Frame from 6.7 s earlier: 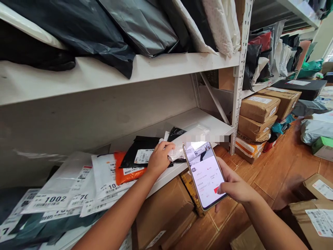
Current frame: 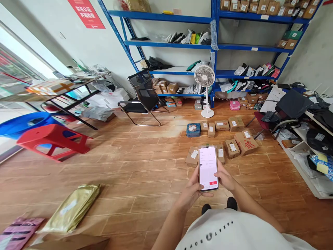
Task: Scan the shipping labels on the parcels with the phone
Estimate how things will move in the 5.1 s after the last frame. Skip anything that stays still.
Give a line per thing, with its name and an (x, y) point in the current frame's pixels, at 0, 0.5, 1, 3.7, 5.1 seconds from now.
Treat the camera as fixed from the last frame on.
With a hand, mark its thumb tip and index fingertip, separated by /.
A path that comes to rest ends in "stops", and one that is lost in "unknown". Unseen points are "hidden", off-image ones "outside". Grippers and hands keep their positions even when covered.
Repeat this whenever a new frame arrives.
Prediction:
smartphone: (208, 168) (214, 167) (246, 150) (231, 119) (226, 118)
left hand: (203, 188)/(199, 162) (206, 182)/(207, 161) (242, 154)/(238, 145) (221, 132)/(222, 131) unknown
right hand: (213, 175)/(207, 158) (213, 177)/(213, 159) (249, 146)/(244, 145) (232, 117)/(231, 119) (227, 118)/(226, 119)

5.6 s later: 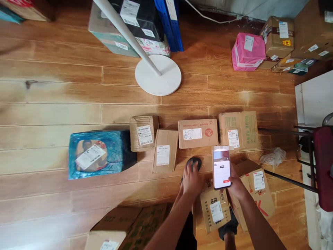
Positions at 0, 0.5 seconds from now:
smartphone: (222, 168) (236, 170)
left hand: (199, 171)/(196, 162) (209, 123)/(203, 118)
right hand: (226, 179)/(222, 160) (240, 177)/(238, 165)

